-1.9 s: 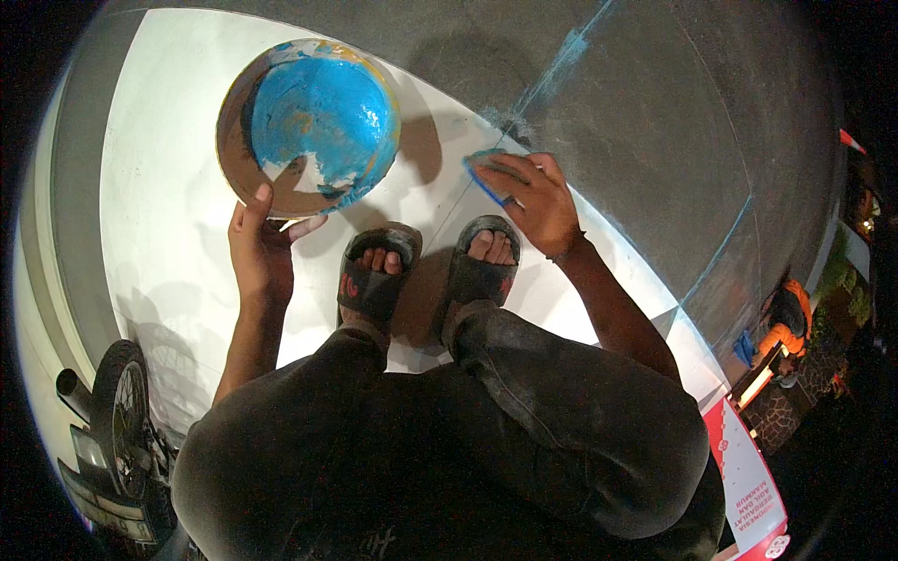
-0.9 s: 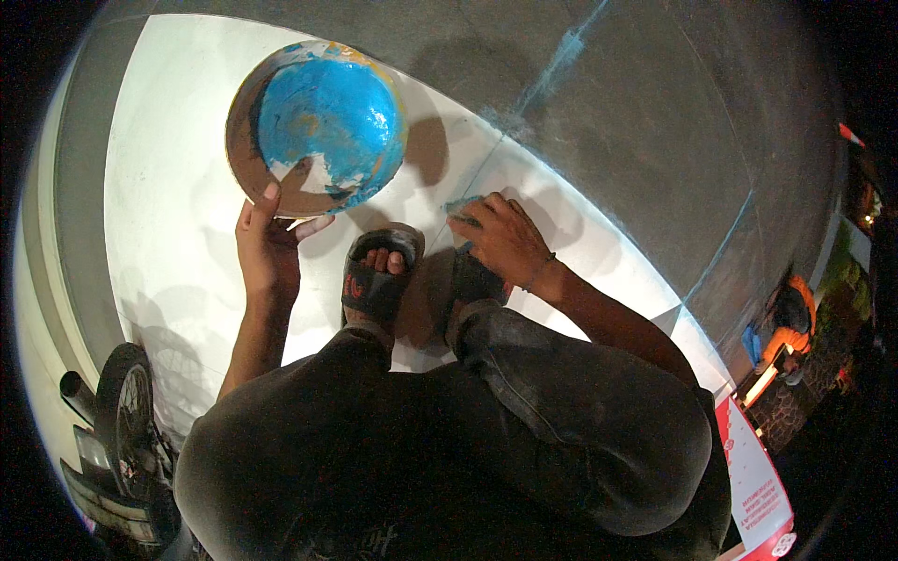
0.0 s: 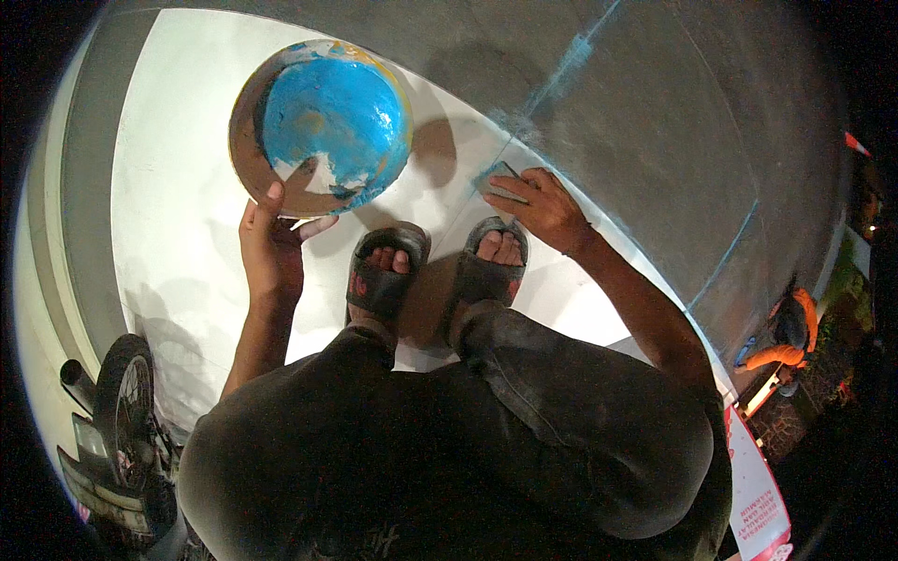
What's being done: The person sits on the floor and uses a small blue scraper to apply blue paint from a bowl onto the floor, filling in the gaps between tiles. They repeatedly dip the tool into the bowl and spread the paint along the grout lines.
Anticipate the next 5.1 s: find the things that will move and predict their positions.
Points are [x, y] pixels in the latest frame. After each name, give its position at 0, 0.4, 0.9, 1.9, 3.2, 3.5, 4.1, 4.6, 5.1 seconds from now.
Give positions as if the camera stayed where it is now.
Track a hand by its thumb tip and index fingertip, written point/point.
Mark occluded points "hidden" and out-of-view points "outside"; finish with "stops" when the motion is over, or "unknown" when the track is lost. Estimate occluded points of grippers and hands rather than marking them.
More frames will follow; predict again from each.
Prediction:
paint-smeared plastic bowl: [321, 129] [318, 133] [319, 133] [268, 122] [197, 66] [207, 8] [213, 12] [224, 9] [223, 8]
small blue scraper: [498, 184] [508, 177] [502, 173] [571, 126] outside outside outside [374, 25] [361, 68]
left hand: [272, 182]/[290, 167] [272, 184]/[289, 172] [270, 185]/[287, 173] [209, 193]/[217, 166] [132, 132]/[165, 106] [134, 101]/[180, 53] [150, 106]/[201, 47] [154, 107]/[197, 63] [175, 110]/[205, 63]
right hand: [517, 210]/[494, 198] [522, 202]/[501, 178] [507, 203]/[490, 170] [573, 138]/[573, 134] outside outside outside [390, 17]/[404, 6] [373, 65]/[387, 42]

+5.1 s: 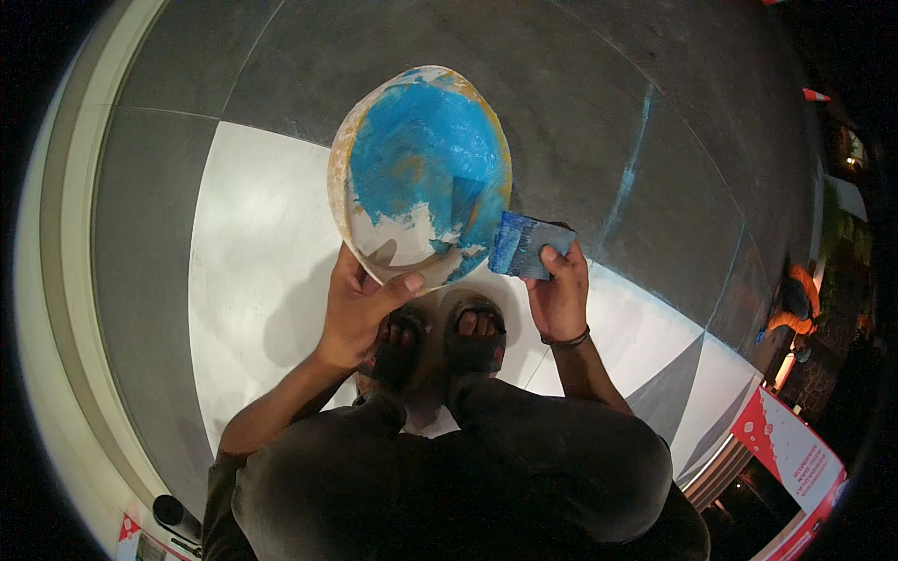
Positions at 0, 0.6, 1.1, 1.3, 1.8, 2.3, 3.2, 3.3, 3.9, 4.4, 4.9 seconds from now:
paint-smeared plastic bowl: [420, 180] [418, 182] [425, 186] [426, 194] [429, 179] [383, 162] [388, 166] [379, 162] [410, 172] [410, 171] [392, 161]
small blue scraper: [532, 247] [515, 258] [480, 224] [465, 233] [470, 223] [428, 299] [467, 259] [457, 266] [487, 211] [452, 231] [425, 277]
left hand: [416, 280]/[392, 222] [419, 276]/[392, 228] [426, 271]/[402, 216] [418, 265]/[397, 215] [395, 241]/[388, 202] [344, 232]/[350, 195] [358, 240]/[355, 196] [359, 242]/[347, 199] [392, 266]/[364, 206] [388, 255]/[368, 204] [344, 240]/[354, 197]
right hand: [546, 249]/[543, 227] [521, 259]/[524, 243] [486, 240]/[491, 215] [465, 250]/[478, 233] [468, 241]/[474, 210] [451, 331]/[418, 299] [463, 272]/[475, 232] [457, 283]/[459, 244] [481, 223]/[499, 194] [457, 247]/[479, 225] [465, 298]/[441, 277]

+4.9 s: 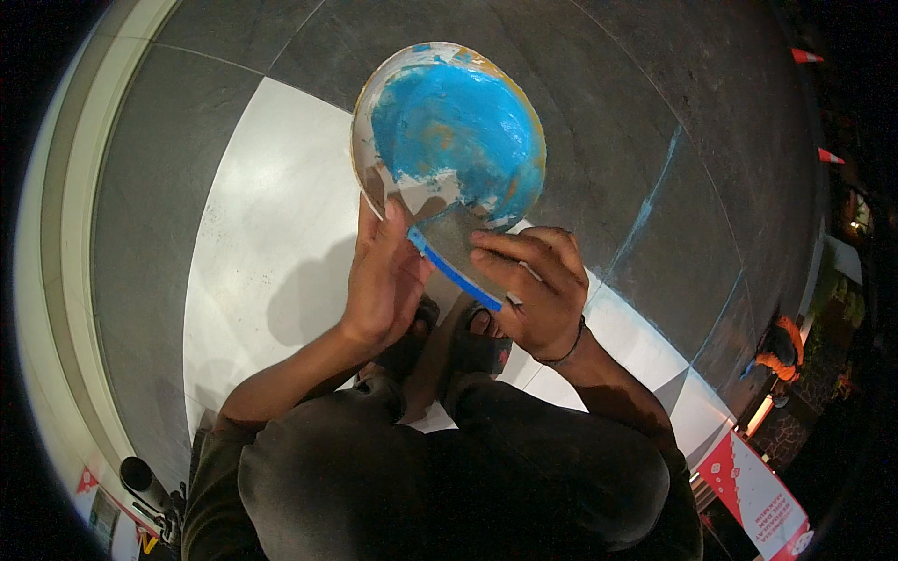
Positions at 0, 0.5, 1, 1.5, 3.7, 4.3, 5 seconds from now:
paint-smeared plastic bowl: [448, 140] [441, 144] [426, 139] [420, 135] [491, 180] [461, 162] [439, 166]
small blue scraper: [460, 257] [536, 250] [515, 265] [518, 224] [556, 203] [615, 286] [603, 294]
left hand: [390, 204]/[398, 169] [395, 209]/[389, 168] [383, 208]/[379, 166] [381, 188]/[386, 157] [465, 256]/[431, 186] [416, 218]/[389, 178] [397, 217]/[372, 186]
right hand: [493, 283]/[479, 257] [529, 274]/[548, 248] [516, 273]/[541, 254] [508, 238]/[538, 227] [558, 215]/[564, 187] [610, 296]/[619, 282] [598, 297]/[604, 295]

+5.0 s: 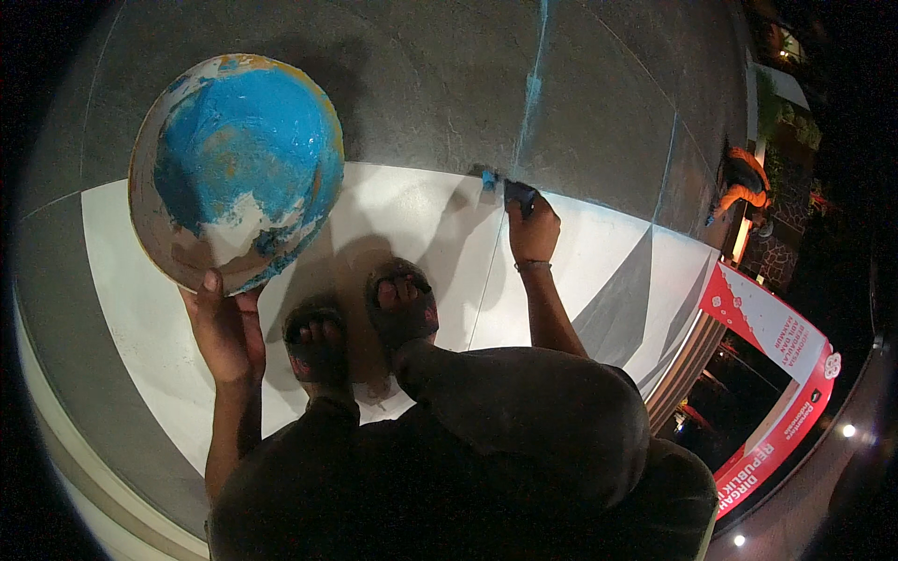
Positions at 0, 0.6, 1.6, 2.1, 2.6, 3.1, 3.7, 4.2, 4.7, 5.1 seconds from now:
small blue scraper: [519, 196] [511, 184] [437, 214] [459, 194] [449, 188] [446, 206] [434, 201] [467, 189] [411, 205] [430, 184]
right hand: [513, 203]/[521, 197] [501, 195]/[507, 175] [448, 231]/[446, 202] [466, 216]/[457, 191] [449, 200]/[456, 187] [457, 224]/[447, 199] [444, 217]/[439, 190] [466, 205]/[468, 184] [428, 224]/[416, 194] [438, 209]/[427, 182]

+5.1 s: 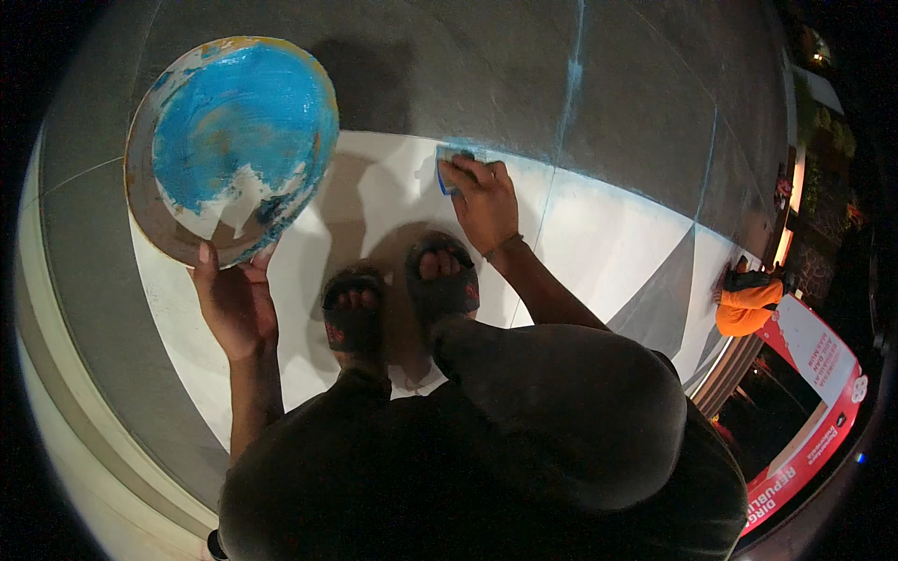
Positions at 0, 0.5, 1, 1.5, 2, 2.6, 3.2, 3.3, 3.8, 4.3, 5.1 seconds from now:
paint-smeared plastic bowl: [232, 151] [233, 151] [227, 152] [233, 153] [207, 204] [115, 212] [102, 189] [100, 193] [94, 193] [102, 198] [110, 199]
small blue scraper: [456, 167] [429, 167] [554, 187] [481, 172] [384, 171] [431, 94] [400, 205] [394, 216] [259, 270] [413, 185] [606, 213]
left hand: [203, 247]/[206, 210] [202, 247]/[206, 207] [196, 247]/[201, 208] [199, 246]/[207, 215] [185, 295]/[199, 260] [89, 316]/[101, 278] [78, 284]/[100, 237] [76, 286]/[97, 238] [76, 279]/[98, 233] [81, 277]/[100, 242] [74, 273]/[96, 243]
right hand: [464, 193]/[452, 164] [434, 179]/[435, 156] [552, 187]/[557, 186] [473, 178]/[482, 163] [381, 179]/[384, 158] [423, 99]/[422, 101] [400, 211]/[401, 194] [390, 223]/[392, 209] [259, 274]/[267, 255] [420, 199]/[417, 182] [606, 226]/[616, 211]

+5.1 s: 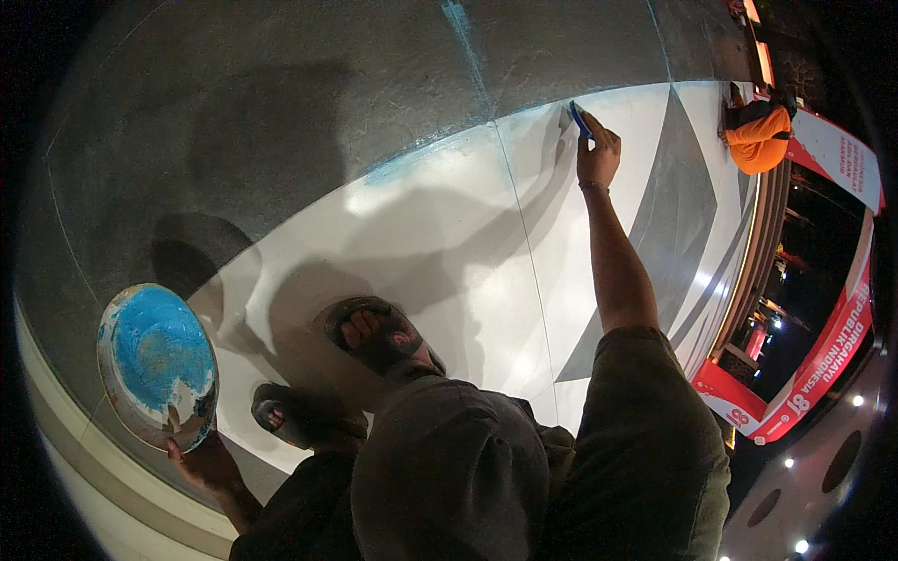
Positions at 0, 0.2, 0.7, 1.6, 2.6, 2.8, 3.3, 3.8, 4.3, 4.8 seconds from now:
paint-smeared plastic bowl: [157, 367] [161, 368] [160, 368] [162, 363] [160, 368] [162, 370] [163, 369] [161, 361] [168, 341] [158, 360]
small blue scraper: [579, 121] [569, 114] [579, 106] [594, 105] [584, 108] [565, 117] [567, 114] [448, 200] [338, 240] [200, 338]
left hand: [166, 440]/[167, 405] [167, 439]/[169, 404] [167, 438]/[169, 402] [165, 435]/[171, 397] [165, 438]/[172, 401] [169, 441]/[174, 404] [170, 442]/[172, 403] [168, 432]/[174, 393] [175, 424]/[181, 382] [193, 431]/[177, 392]
right hand: [586, 132]/[587, 114] [578, 127]/[575, 106] [574, 109]/[582, 102] [589, 103]/[593, 101] [583, 112]/[583, 98] [571, 123]/[570, 111] [570, 115]/[574, 110] [456, 211]/[447, 192] [347, 257]/[332, 224] [223, 345]/[182, 332]

